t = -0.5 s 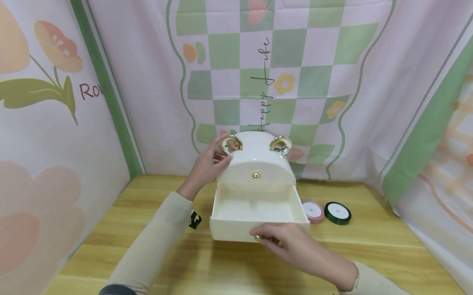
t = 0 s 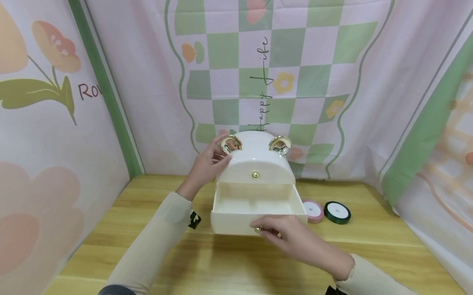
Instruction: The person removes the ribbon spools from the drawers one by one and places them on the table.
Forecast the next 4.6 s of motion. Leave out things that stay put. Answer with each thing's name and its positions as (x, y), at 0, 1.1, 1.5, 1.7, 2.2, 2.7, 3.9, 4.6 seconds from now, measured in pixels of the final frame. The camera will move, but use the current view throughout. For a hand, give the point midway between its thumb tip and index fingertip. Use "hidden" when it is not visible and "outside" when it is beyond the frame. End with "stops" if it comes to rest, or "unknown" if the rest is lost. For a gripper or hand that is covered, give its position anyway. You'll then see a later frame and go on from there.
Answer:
white rectangular drawer with gold knob: (257, 213) (255, 198) (254, 195) stops
right hand: (265, 230) (261, 204) (260, 198) (260, 197) (260, 197) (262, 207) (260, 213) (260, 218)

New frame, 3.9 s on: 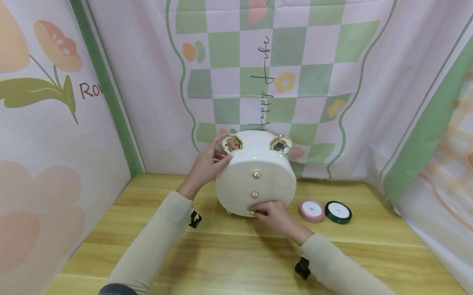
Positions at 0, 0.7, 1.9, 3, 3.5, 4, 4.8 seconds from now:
white curved drawer with gold knob: (253, 210) (254, 213) (256, 226) (257, 230) stops
right hand: (260, 212) (261, 218) (261, 244) (269, 246) (268, 228) (259, 227) (263, 233)

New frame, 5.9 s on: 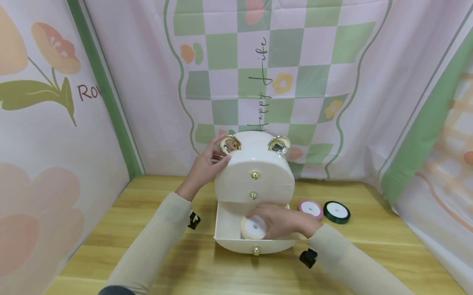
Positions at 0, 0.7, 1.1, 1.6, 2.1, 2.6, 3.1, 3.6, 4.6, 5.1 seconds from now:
cream ribbon spool: (254, 227) (274, 220) (294, 215) (314, 215) (317, 226) (320, 235) stops
right hand: (264, 228) (284, 222) (303, 217) (321, 217) (325, 227) (327, 237) (326, 235) (328, 224) (295, 226) (275, 239)

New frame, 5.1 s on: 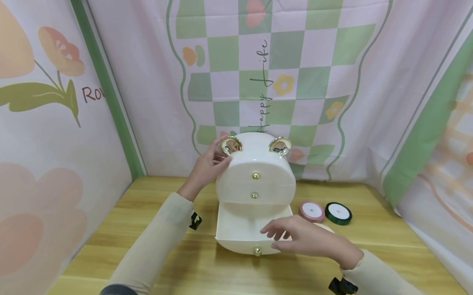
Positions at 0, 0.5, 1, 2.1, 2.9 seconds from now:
white curved drawer with gold knob: (257, 231) (257, 231) (257, 231) (257, 227) (255, 216)
right hand: (276, 240) (272, 253) (265, 258) (263, 247) (261, 225)

